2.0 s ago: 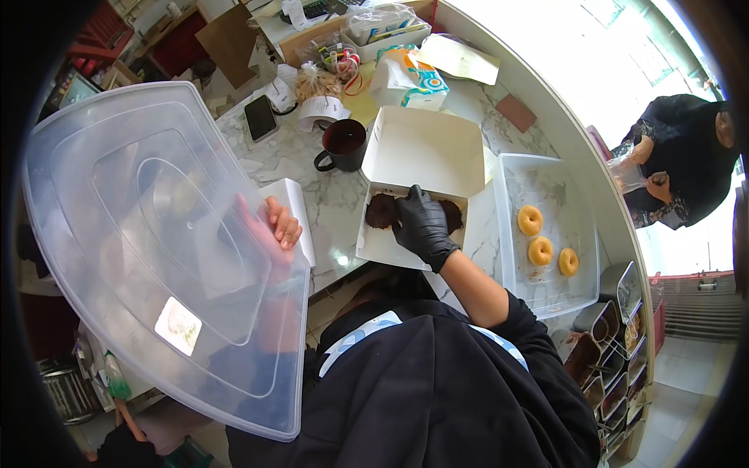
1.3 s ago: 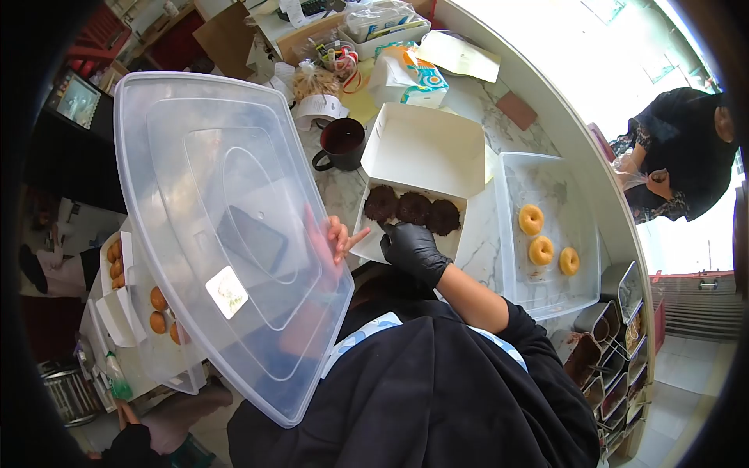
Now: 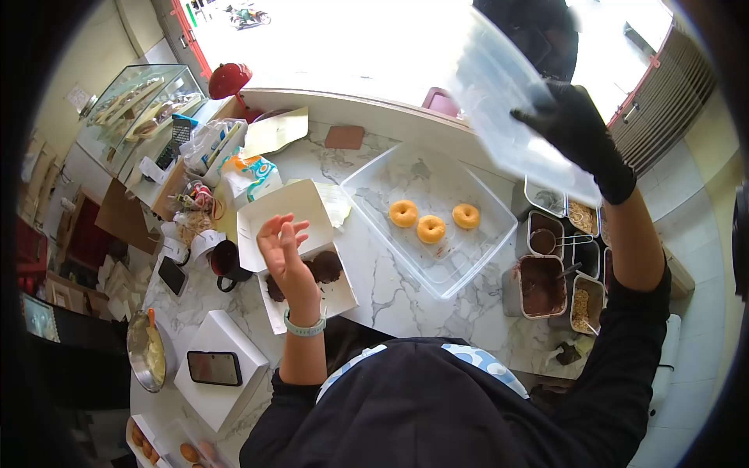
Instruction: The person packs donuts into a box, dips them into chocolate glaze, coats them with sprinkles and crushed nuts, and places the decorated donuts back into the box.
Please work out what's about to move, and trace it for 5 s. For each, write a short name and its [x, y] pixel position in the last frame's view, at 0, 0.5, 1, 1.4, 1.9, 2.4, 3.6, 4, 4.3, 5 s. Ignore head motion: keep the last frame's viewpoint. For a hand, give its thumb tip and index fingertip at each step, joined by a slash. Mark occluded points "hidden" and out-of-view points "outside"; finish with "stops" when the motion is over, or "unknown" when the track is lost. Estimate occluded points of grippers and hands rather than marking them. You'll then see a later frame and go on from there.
clear plastic container lid: [515, 111] [433, 134] [436, 111] [421, 138] [440, 154] [464, 120] [388, 176] [384, 187] [392, 154] [421, 136]
left hand: [286, 230]/[277, 216] [265, 281]/[258, 276] [310, 333]/[299, 330] [402, 434]/[411, 412] outside outside [354, 387]/[361, 387] [346, 388]/[347, 391] stops
right hand: [517, 120]/[536, 114] [499, 144]/[518, 124] [518, 110]/[499, 89] [523, 120]/[503, 105] [501, 138]/[527, 132] [498, 128]/[521, 127] [479, 151]/[513, 140] [475, 142]/[500, 135] [474, 154]/[497, 140] [496, 140]/[497, 115]

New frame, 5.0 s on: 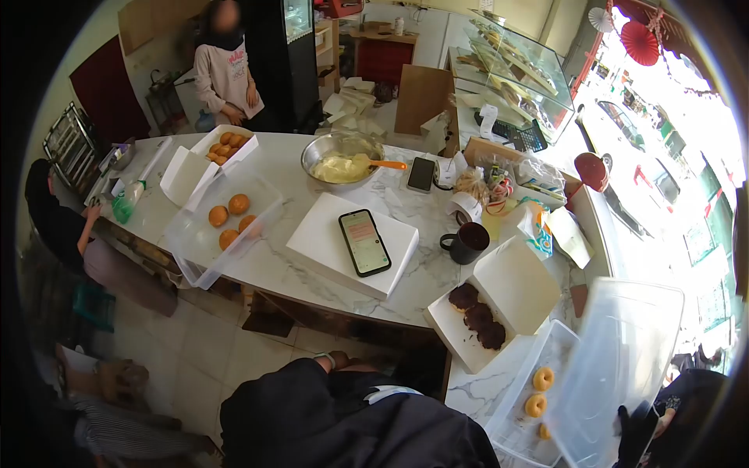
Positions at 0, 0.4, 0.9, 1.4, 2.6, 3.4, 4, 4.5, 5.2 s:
clear plastic container lid: [614, 369] [618, 376] [596, 381] [630, 404] [597, 386] [584, 394] [588, 384] [642, 385] [628, 372]
left hand: [356, 364]/[345, 366] [354, 367]/[346, 366] [360, 364]/[351, 361] [360, 360]/[356, 359] [363, 359]/[361, 357] [351, 360]/[349, 357] [391, 376]/[386, 379] [464, 279]/[447, 288] [476, 281]/[482, 291]
right hand: [625, 420]/[641, 411] [627, 418]/[641, 421] [630, 412]/[641, 425] [633, 413]/[642, 428] [627, 431]/[636, 444] [624, 424]/[635, 434] [628, 421]/[637, 428] [653, 412]/[666, 413] [641, 384]/[653, 383]

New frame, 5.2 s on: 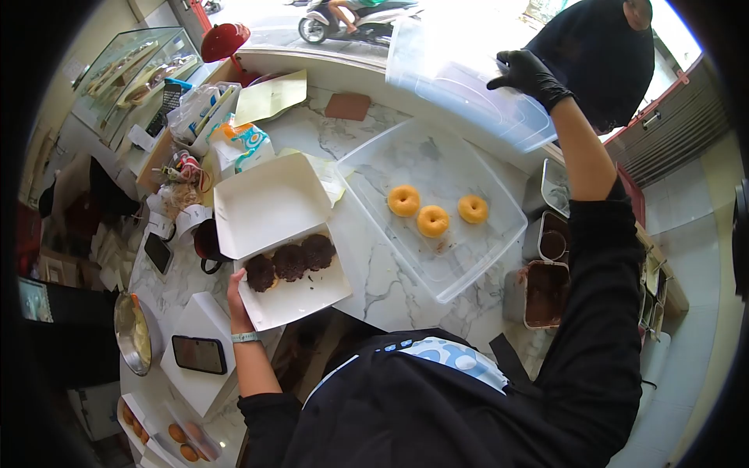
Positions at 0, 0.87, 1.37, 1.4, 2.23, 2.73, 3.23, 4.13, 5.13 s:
clear plastic container lid: [468, 84] [497, 97] stops
white cardboard donut box: [281, 243] [292, 227] [356, 217] [365, 218] [538, 251] [535, 250] [533, 249] [550, 249] [492, 234]
ring donut (smooth chocolate glaze): [404, 200] [398, 209] [489, 271] [493, 281] [657, 272] [637, 257] [662, 256] [665, 267] [509, 315]
dark chocolate sprinkle donut: [289, 262] [298, 252] [371, 242] [380, 243] [578, 276] [575, 274] [573, 271] [578, 269] [515, 259]
left hand: [240, 269]/[257, 259] [242, 262]/[265, 244] [304, 233]/[334, 222] [312, 234]/[343, 222] [542, 274]/[544, 259] unknown
right hand: [492, 82]/[503, 66] [396, 213]/[404, 189] [468, 289]/[478, 252] [470, 297]/[482, 260] [655, 272]/[657, 263] [630, 261]/[632, 248] [655, 256]/[665, 253] [657, 274]/[656, 261] [524, 308]/[509, 296]

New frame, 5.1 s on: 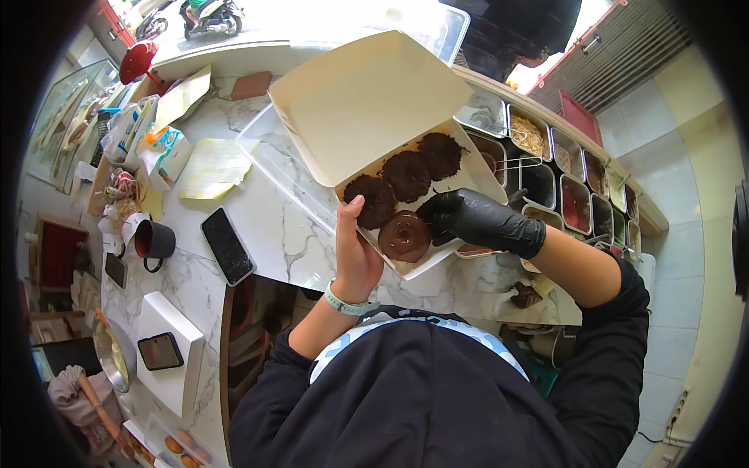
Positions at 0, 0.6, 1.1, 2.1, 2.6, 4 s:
white cardboard donut box: [380, 158] [203, 176] [167, 214] [248, 152] [255, 157] [296, 135]
ring donut (smooth chocolate glaze): [404, 236] [244, 231] [205, 260] [268, 218] [276, 225] [302, 206]
ring donut (chocolate and crushed nuts): [379, 144] [379, 144] [366, 144] [487, 211] [468, 220] [503, 209]
dark chocolate sprinkle donut: [406, 175] [220, 177] [182, 213] [264, 160] [271, 167] [309, 149]
left hand: [357, 197]/[373, 180] [188, 228]/[200, 201] [158, 258]/[171, 234] [220, 194]/[241, 179] [227, 200]/[247, 183] [262, 173]/[285, 162]
right hand: [434, 230]/[416, 220] [433, 78]/[412, 70] [354, 143]/[360, 141] [479, 227]/[484, 192] [465, 231]/[471, 203] [518, 210]/[507, 200]

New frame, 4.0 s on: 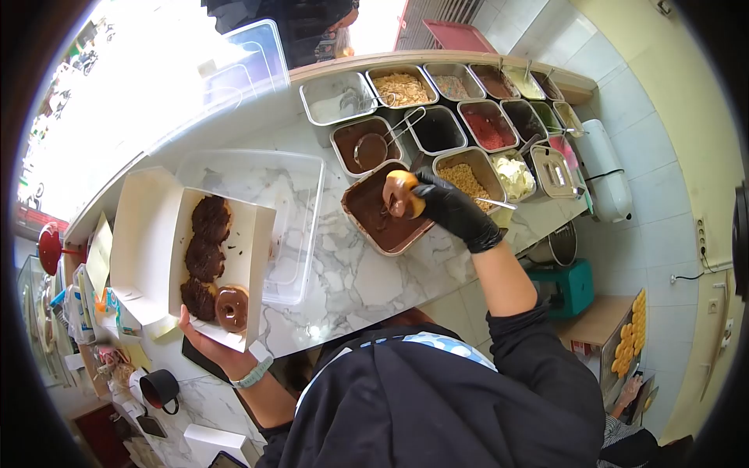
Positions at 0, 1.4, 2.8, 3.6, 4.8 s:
white cardboard donut box: [187, 255] [191, 249] [225, 223] [246, 209] [243, 218]
ring donut (smooth chocolate glaze): [232, 309] [233, 306] [263, 292] [285, 285] [284, 290]
ring donut (chocolate and crushed nuts): [404, 194] [490, 158] hidden hidden hidden
dark chocolate sprinkle donut: [205, 259] [208, 253] [241, 232] [265, 221] [262, 227]
left hand: [185, 308]/[196, 281] [185, 303]/[195, 278] [210, 282]/[224, 262] [228, 270]/[238, 248] [229, 277]/[238, 254]
right hand: [419, 188]/[404, 181] [508, 164]/[493, 156] [447, 186]/[440, 177] [445, 200]/[440, 189] [463, 206]/[444, 188]

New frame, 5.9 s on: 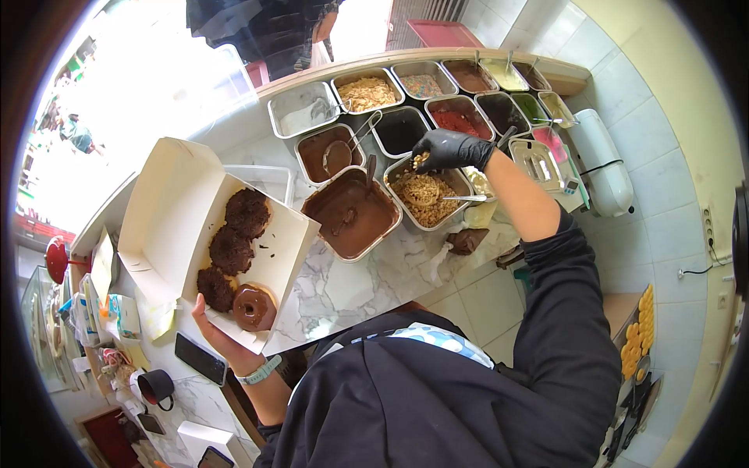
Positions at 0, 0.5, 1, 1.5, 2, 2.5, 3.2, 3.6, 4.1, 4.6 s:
white cardboard donut box: [214, 243] [222, 241] [218, 243] [217, 238] [210, 241] [215, 241] [211, 249] [217, 243] [244, 229] [273, 200]
ring donut (smooth chocolate glaze): [254, 308] [260, 307] [257, 306] [256, 305] [252, 305] [254, 303] [251, 309] [255, 305] [273, 298] [315, 269]
ring donut (chocolate and crushed nuts): [423, 191] [423, 191] [423, 191] [422, 190] [421, 189] [420, 189] [408, 188] [406, 188] [430, 169] [343, 224]
dark chocolate sprinkle donut: [232, 250] [238, 249] [235, 249] [235, 247] [229, 250] [232, 248] [229, 255] [234, 250] [260, 240] [297, 210]
left hand: [198, 297]/[211, 273] [206, 294]/[216, 270] [204, 295]/[217, 271] [200, 292]/[211, 267] [200, 296]/[209, 271] [200, 292]/[211, 269] [201, 301]/[209, 278] [203, 295]/[211, 270] [221, 280]/[232, 260] [265, 247]/[272, 227]
right hand: [420, 175]/[414, 164] [426, 189]/[417, 184] [444, 169]/[431, 166] [393, 183]/[386, 177] [425, 200]/[413, 173] [438, 188]/[425, 159] [409, 212]/[414, 169] [407, 204]/[414, 166] [427, 189]/[435, 153] [362, 238]/[344, 190]

